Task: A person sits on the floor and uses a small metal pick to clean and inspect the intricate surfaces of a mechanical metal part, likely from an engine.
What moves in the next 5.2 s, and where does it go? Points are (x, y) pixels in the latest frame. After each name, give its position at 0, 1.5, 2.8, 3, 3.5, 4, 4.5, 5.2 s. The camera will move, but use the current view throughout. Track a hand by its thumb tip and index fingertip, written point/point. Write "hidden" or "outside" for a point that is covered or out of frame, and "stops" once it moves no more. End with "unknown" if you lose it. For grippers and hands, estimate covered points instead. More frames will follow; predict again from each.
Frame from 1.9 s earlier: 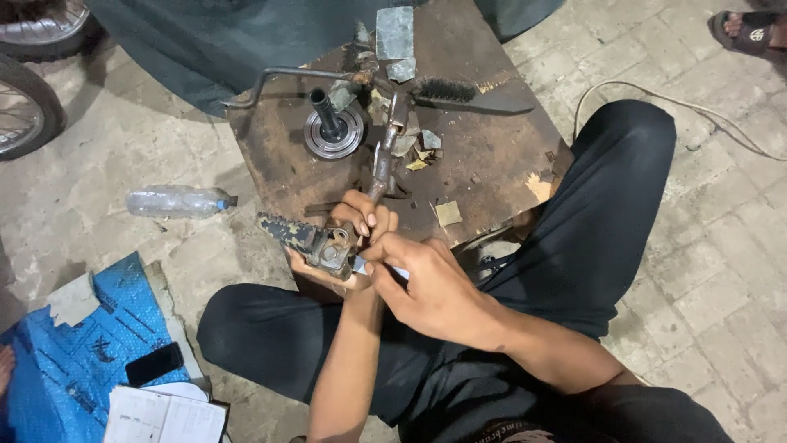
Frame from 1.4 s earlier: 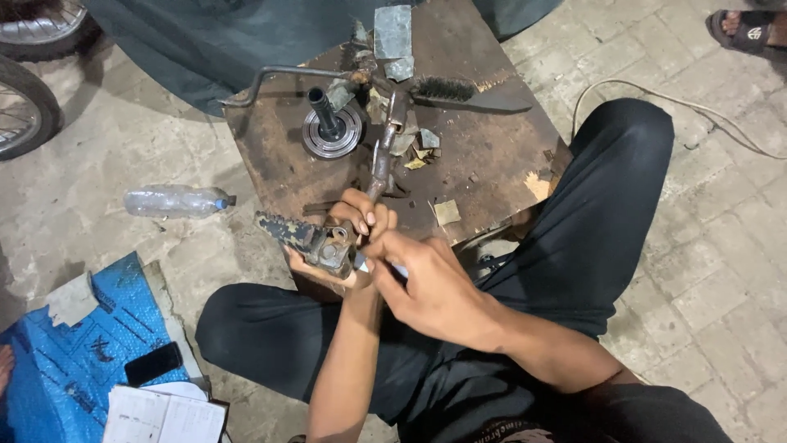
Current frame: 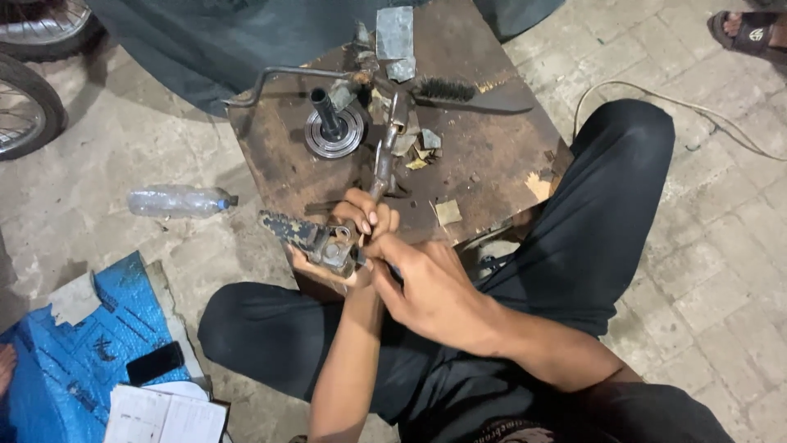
small flat metal scraper blade: (379, 266) (378, 265) (379, 273) (382, 275) (386, 269) (384, 274) (386, 278) (385, 286)
left hand: (329, 244)/(357, 240) (295, 248)/(361, 235) (344, 267)/(356, 237) (351, 280)/(359, 239) (352, 281)/(360, 238) (344, 266)/(357, 239) (337, 282)/(362, 237) (365, 271)/(362, 238)
right hand: (377, 267)/(372, 270) (377, 266)/(371, 264) (376, 272)/(366, 269) (378, 273)/(365, 274) (383, 264)/(370, 265) (379, 270)/(368, 271) (379, 276)/(370, 276) (381, 290)/(374, 287)

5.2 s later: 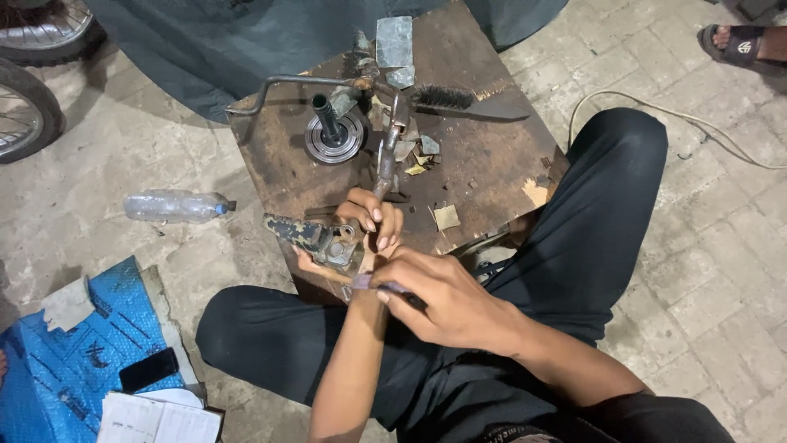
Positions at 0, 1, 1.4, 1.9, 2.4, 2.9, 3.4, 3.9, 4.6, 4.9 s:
small flat metal scraper blade: (387, 287) (385, 281) (384, 278) (384, 275) (387, 275) (389, 272) (388, 274) (388, 272) (388, 274) (390, 259)
left hand: (367, 271)/(364, 239) (335, 241)/(359, 232) (333, 264)/(363, 237) (340, 253)/(361, 240) (339, 276)/(363, 240) (352, 256)/(356, 244) (344, 265)/(359, 243) (350, 276)/(361, 238) (349, 274)/(358, 241) (342, 252)/(356, 240)
right hand: (384, 291)/(376, 287) (366, 287)/(371, 279) (365, 286)/(369, 278) (365, 284)/(369, 276) (367, 282)/(371, 274) (372, 280)/(375, 271) (370, 279)/(370, 272) (371, 281)/(370, 273) (371, 283)/(373, 276) (375, 269)/(375, 252)

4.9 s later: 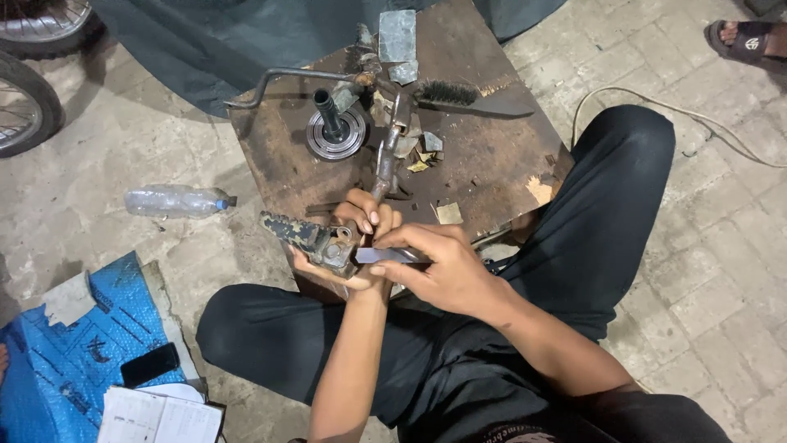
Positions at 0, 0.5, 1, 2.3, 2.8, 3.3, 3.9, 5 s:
rusty motorcycle footrest bar assembly: (386, 167) (388, 169) (387, 167) (387, 168) (390, 168) (394, 170) (402, 168) (404, 163)
small flat metal scraper blade: (391, 256) (390, 260) (400, 261) (392, 261) (396, 258) (404, 255) (414, 243) (440, 245)
left hand: (343, 249)/(358, 237) (311, 264)/(350, 238) (316, 280)/(362, 237) (311, 277)/(356, 235) (302, 285)/(362, 235) (297, 254)/(372, 237) (334, 216)/(396, 241) (356, 227)/(421, 242)
right hand: (376, 267)/(376, 250) (374, 261)/(377, 267) (389, 260)/(389, 270) (379, 267)/(378, 264) (383, 261)/(382, 256) (400, 253)/(389, 261) (414, 237)/(403, 244) (435, 235)/(428, 245)

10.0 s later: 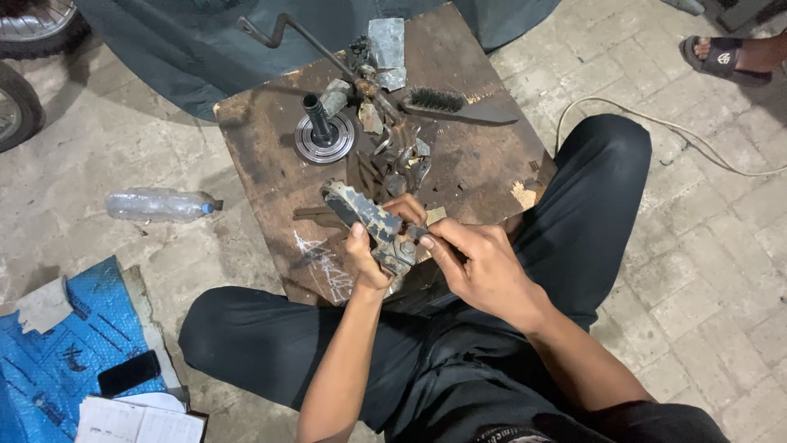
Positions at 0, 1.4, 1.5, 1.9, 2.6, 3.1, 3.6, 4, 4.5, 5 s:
left hand: (355, 222)/(419, 236) (348, 222)/(418, 238) (347, 221)/(419, 239) (347, 217)/(418, 238) (347, 219)/(421, 238) (349, 217)/(417, 235) (357, 222)/(421, 239) (354, 223)/(422, 238) (353, 224)/(420, 238) (346, 239)/(422, 245)
right hand: (431, 234)/(427, 245) (432, 230)/(429, 240) (432, 228)/(429, 239) (431, 232)/(428, 242) (435, 232)/(432, 241) (426, 232)/(425, 244) (437, 235)/(433, 246) (433, 230)/(431, 242) (429, 236)/(430, 251) (420, 250)/(422, 267)

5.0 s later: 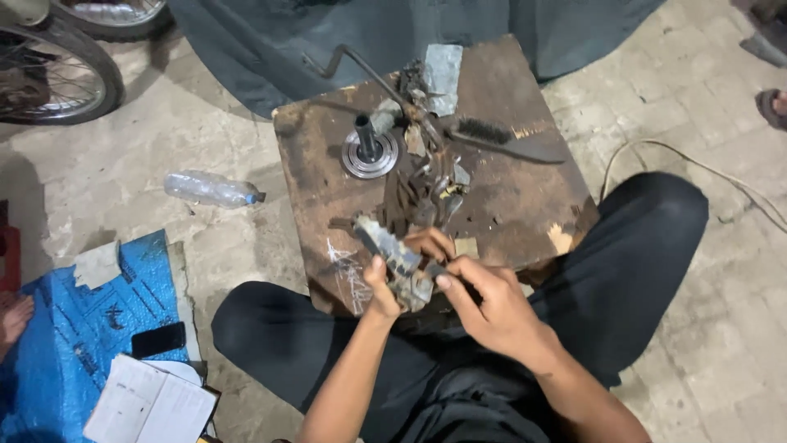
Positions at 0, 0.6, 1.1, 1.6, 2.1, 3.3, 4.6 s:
rusty motorcycle footrest bar assembly: (441, 185) (452, 196) (444, 195) (458, 183) (453, 188) (448, 198) (445, 197)
small flat metal scraper blade: (453, 279) (448, 290) (439, 287) (462, 277) (451, 279) (455, 283) (453, 287)
left hand: (377, 254)/(448, 270) (360, 266)/(393, 239) (386, 276)/(376, 247) (430, 285)/(419, 257) (421, 288)/(417, 258) (428, 304)/(414, 269) (431, 302)/(411, 270)
right hand: (445, 276)/(445, 292) (436, 289)/(440, 294) (429, 279)/(430, 297) (455, 284)/(460, 288) (443, 288)/(450, 294) (444, 289)/(452, 290) (445, 288)/(452, 306)

